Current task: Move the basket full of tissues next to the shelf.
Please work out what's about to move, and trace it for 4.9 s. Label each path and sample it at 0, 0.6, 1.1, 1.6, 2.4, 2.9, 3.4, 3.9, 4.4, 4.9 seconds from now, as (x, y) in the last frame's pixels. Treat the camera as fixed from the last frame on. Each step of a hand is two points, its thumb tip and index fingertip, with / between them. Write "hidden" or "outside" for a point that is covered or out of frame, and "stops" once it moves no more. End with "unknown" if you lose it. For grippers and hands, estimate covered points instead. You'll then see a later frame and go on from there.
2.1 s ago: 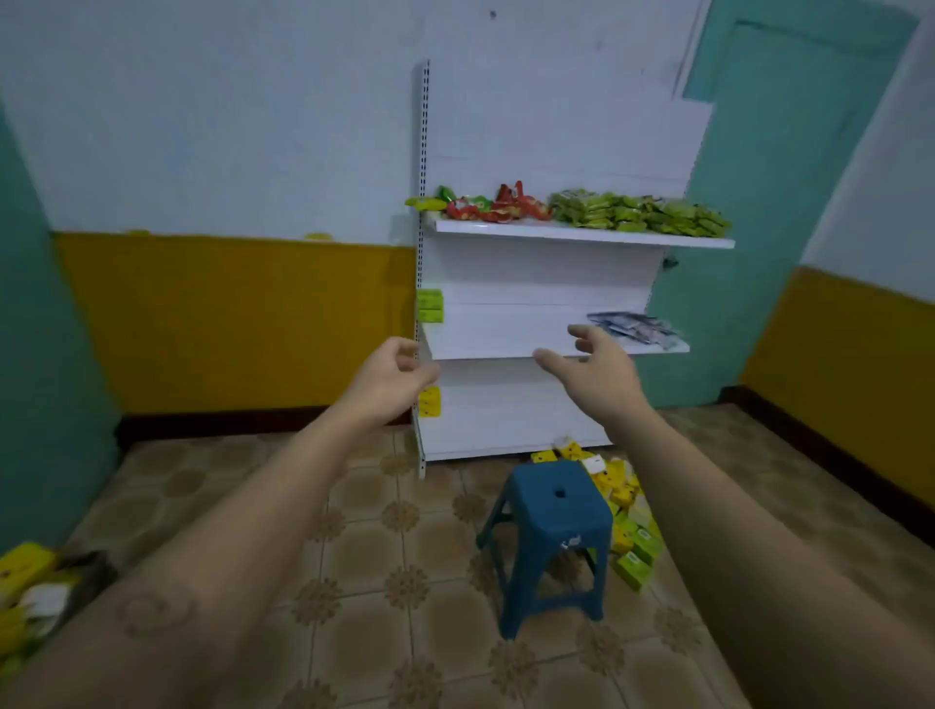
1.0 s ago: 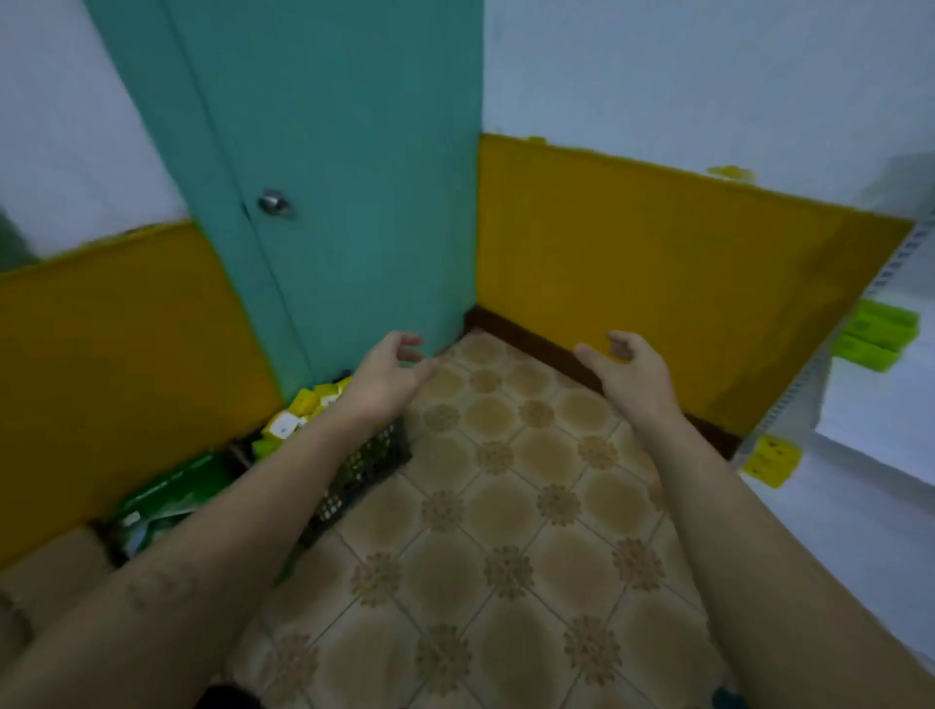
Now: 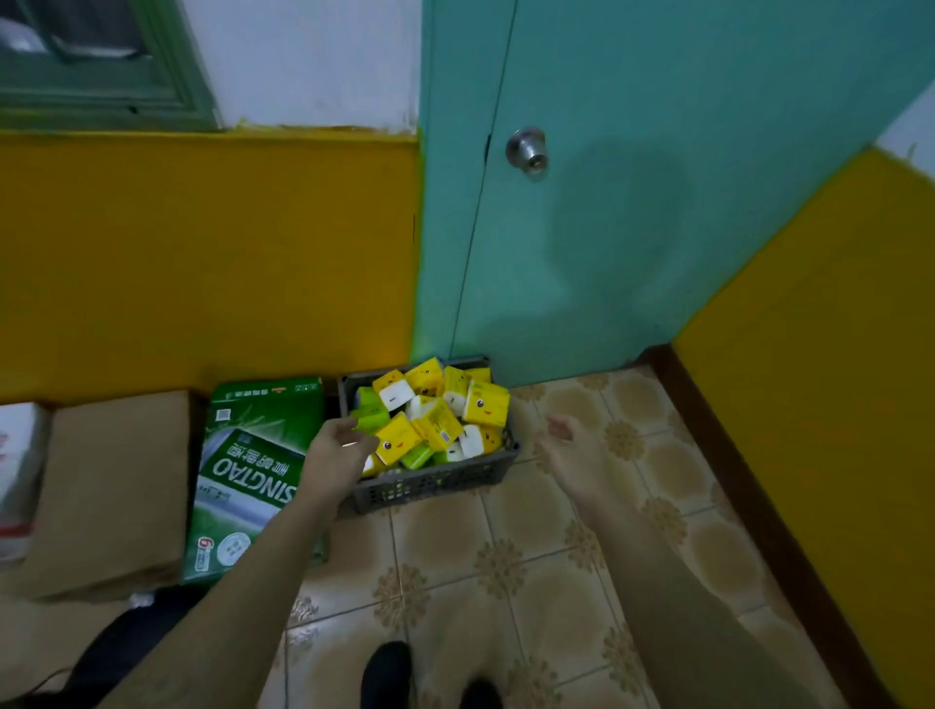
gray plastic basket: (428, 434) (428, 434) (428, 434) (428, 418) (433, 421) (491, 451) (583, 525) (668, 644) outside outside
left hand: (377, 434)/(356, 421) (408, 397)/(388, 398) unknown
right hand: (535, 427)/(543, 414) (544, 359)/(541, 364) unknown

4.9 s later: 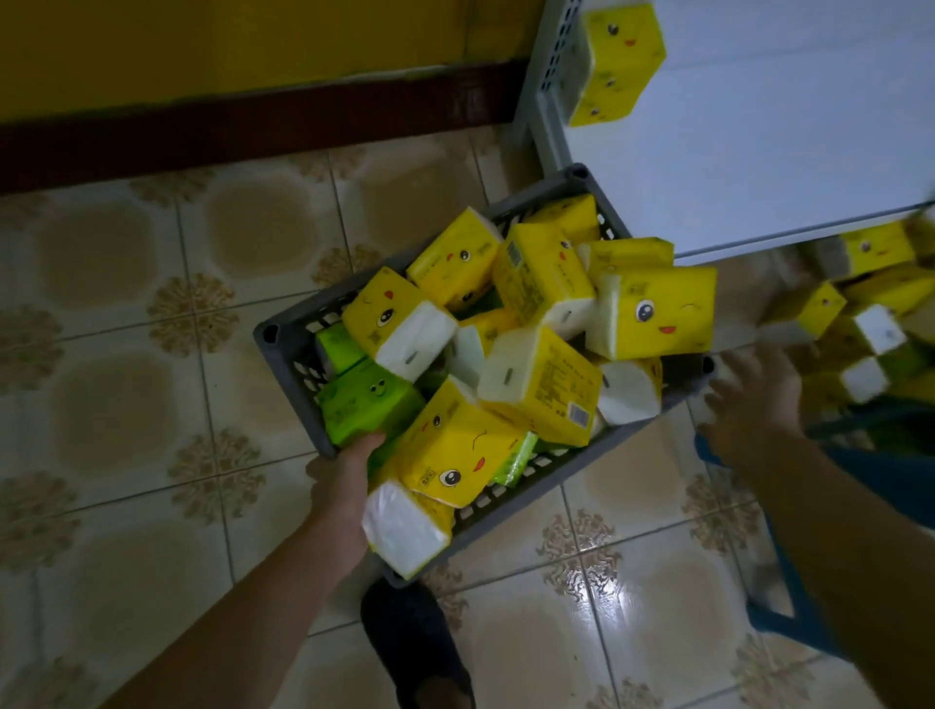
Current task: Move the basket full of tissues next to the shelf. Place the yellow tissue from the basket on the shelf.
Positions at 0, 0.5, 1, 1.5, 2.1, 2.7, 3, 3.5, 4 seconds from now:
left hand: (376, 431)/(368, 439) (382, 610)/(346, 529) unknown
right hand: (756, 339)/(715, 343) (630, 529)/(607, 498) unknown

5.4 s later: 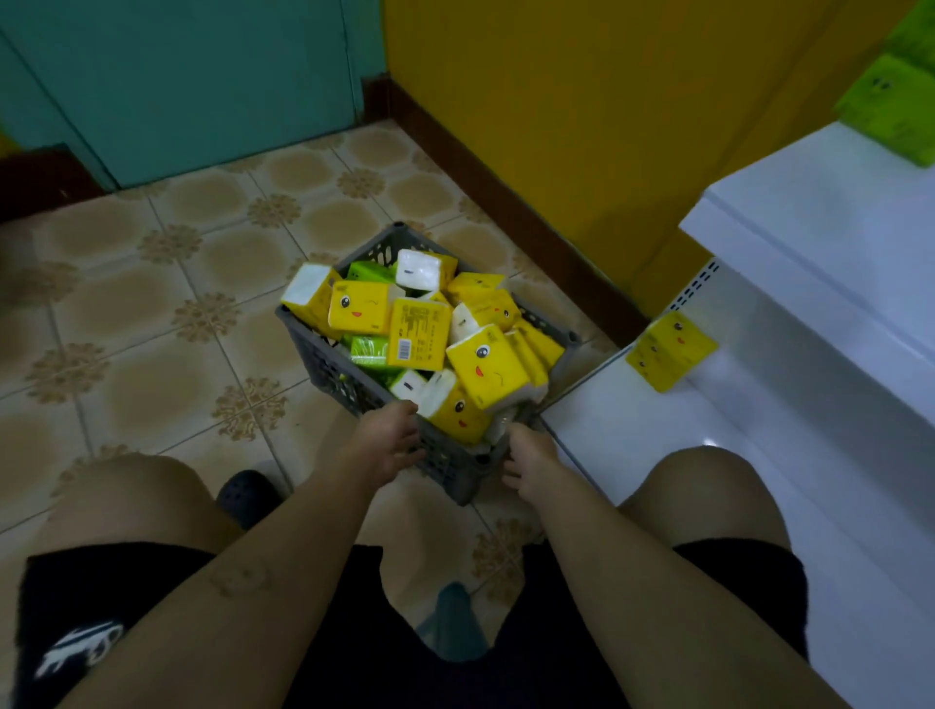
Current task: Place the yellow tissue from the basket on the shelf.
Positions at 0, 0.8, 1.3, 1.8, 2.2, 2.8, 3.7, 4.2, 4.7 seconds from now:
gray plastic basket: (428, 358) (429, 348) (419, 368) (419, 379) (405, 378) stops
yellow tissue pack: (489, 367) (489, 367) (489, 367) (489, 367) (489, 367) (525, 370) (652, 368) (620, 356) (617, 342)
left hand: (418, 406)/(415, 412) (364, 371)/(369, 381) (368, 410)/(369, 418) (374, 427)/(374, 438) (397, 399)/(390, 412) (510, 355)/(488, 349) (611, 348)/(580, 343) (564, 324)/(549, 334) (561, 316)/(555, 323)
right hand: (503, 424)/(509, 433) (493, 437)/(505, 438) (510, 455)/(517, 456) (514, 458)/(519, 465) (566, 398)/(561, 415) (537, 376)/(550, 377) (651, 374)/(657, 374) (626, 388)/(624, 393) (649, 371)/(655, 395)

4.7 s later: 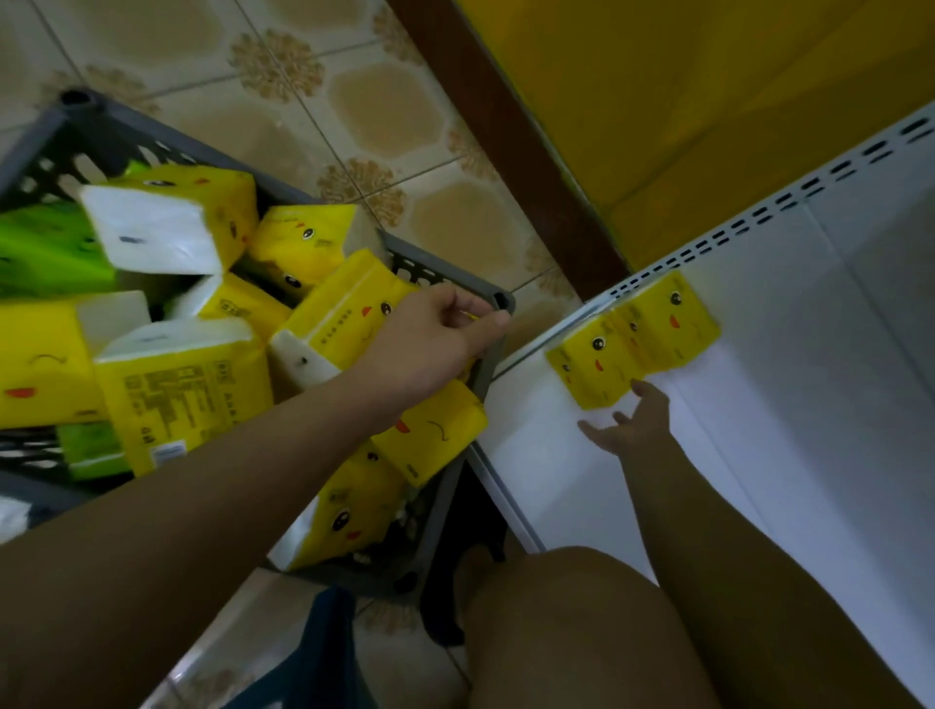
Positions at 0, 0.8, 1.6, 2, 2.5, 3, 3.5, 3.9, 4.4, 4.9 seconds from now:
yellow tissue pack: (434, 428) (413, 408) (572, 348) (621, 340) (631, 344) stops
yellow tissue pack: (340, 322) (340, 322) (340, 322) (340, 322) (356, 324) (382, 283) (559, 380) (564, 447) (511, 436) (552, 384)
left hand: (507, 312)/(495, 318) (364, 370)/(330, 282) (561, 329)/(522, 301) (528, 302)/(503, 262) (372, 278)/(339, 222) (391, 274)/(317, 230) (470, 359)/(402, 303) (497, 363)/(461, 320) (476, 379)/(456, 348) (455, 369)/(440, 337)
right hand: (623, 373)/(620, 396) (408, 401)/(454, 351) (586, 370)/(590, 346) (630, 355)/(632, 378) (605, 353)/(628, 379) (431, 319)/(440, 333) (561, 401)/(560, 403) (557, 452)/(545, 459) (491, 500)/(509, 420) (541, 413)/(565, 379)

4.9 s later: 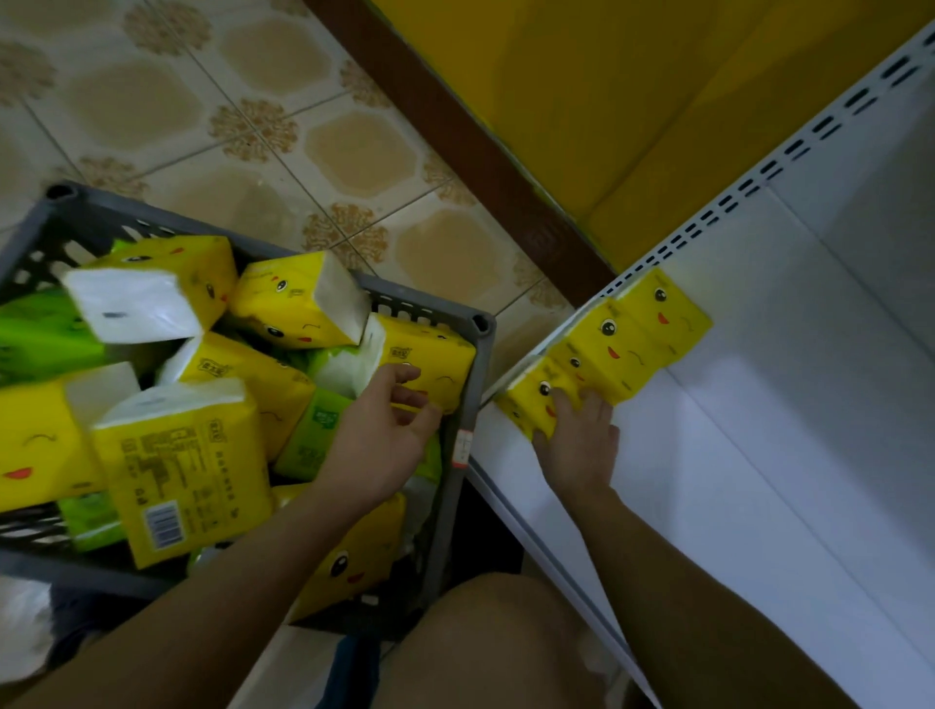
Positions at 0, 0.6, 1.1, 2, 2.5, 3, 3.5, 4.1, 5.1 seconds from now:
yellow tissue pack: (538, 399) (530, 424) stops
yellow tissue pack: (418, 363) (418, 363) (394, 369) (548, 333) (563, 390) (559, 381) (569, 397) stops
yellow tissue pack: (184, 471) (184, 471) (184, 471) (184, 471) (184, 471) (184, 471) (149, 496) outside hidden
left hand: (434, 398)/(417, 367) (439, 392)/(424, 362) (401, 385)/(359, 335) (424, 310)/(375, 270) (444, 360)/(403, 311) (423, 410)/(394, 349) (130, 446)/(68, 370) outside unknown
right hand: (538, 428)/(557, 391) (560, 380)/(580, 343) (435, 357)/(446, 309) (561, 331)/(591, 309) (568, 396)/(599, 367) (530, 420)/(560, 377) (190, 466)/(236, 377) (58, 458)/(47, 461) unknown

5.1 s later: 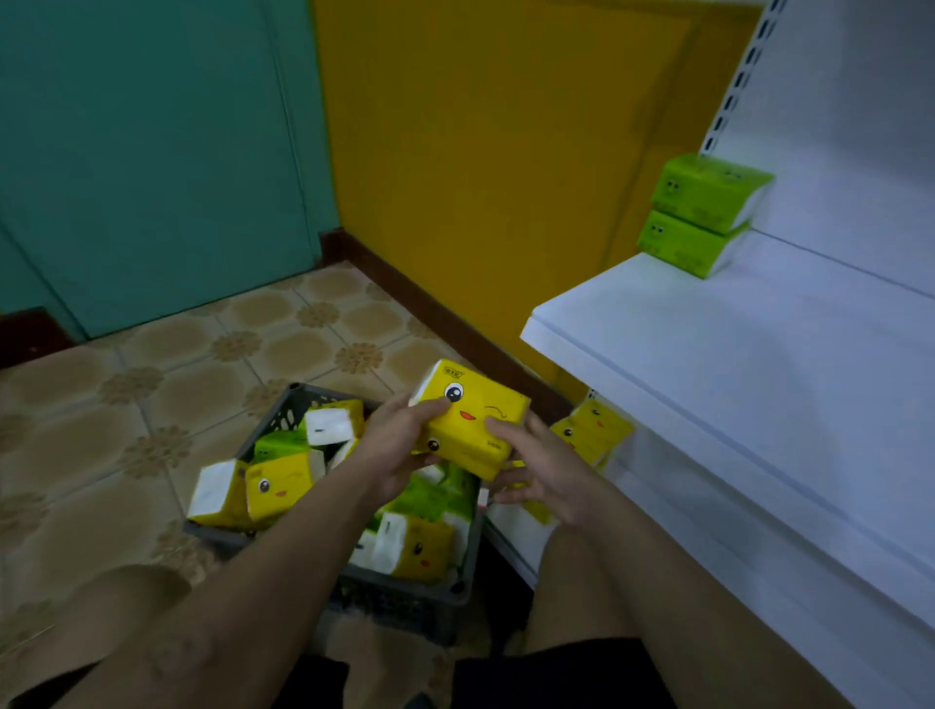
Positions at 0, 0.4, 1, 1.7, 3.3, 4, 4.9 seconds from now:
yellow tissue pack: (470, 418) (604, 464) (621, 491) (617, 466) stops
yellow tissue pack: (413, 548) (413, 548) (413, 548) (413, 548) hidden (604, 494) (559, 462)
left hand: (449, 401)/(447, 397) (518, 421)/(506, 417) (524, 445)/(517, 442) (502, 451)/(502, 443) (511, 463)/(494, 449) (477, 463)/(467, 448) (357, 442)/(339, 424)
right hand: (484, 421)/(487, 412) (604, 470)/(609, 481) (610, 508)/(624, 507) (618, 483)/(609, 483) unknown

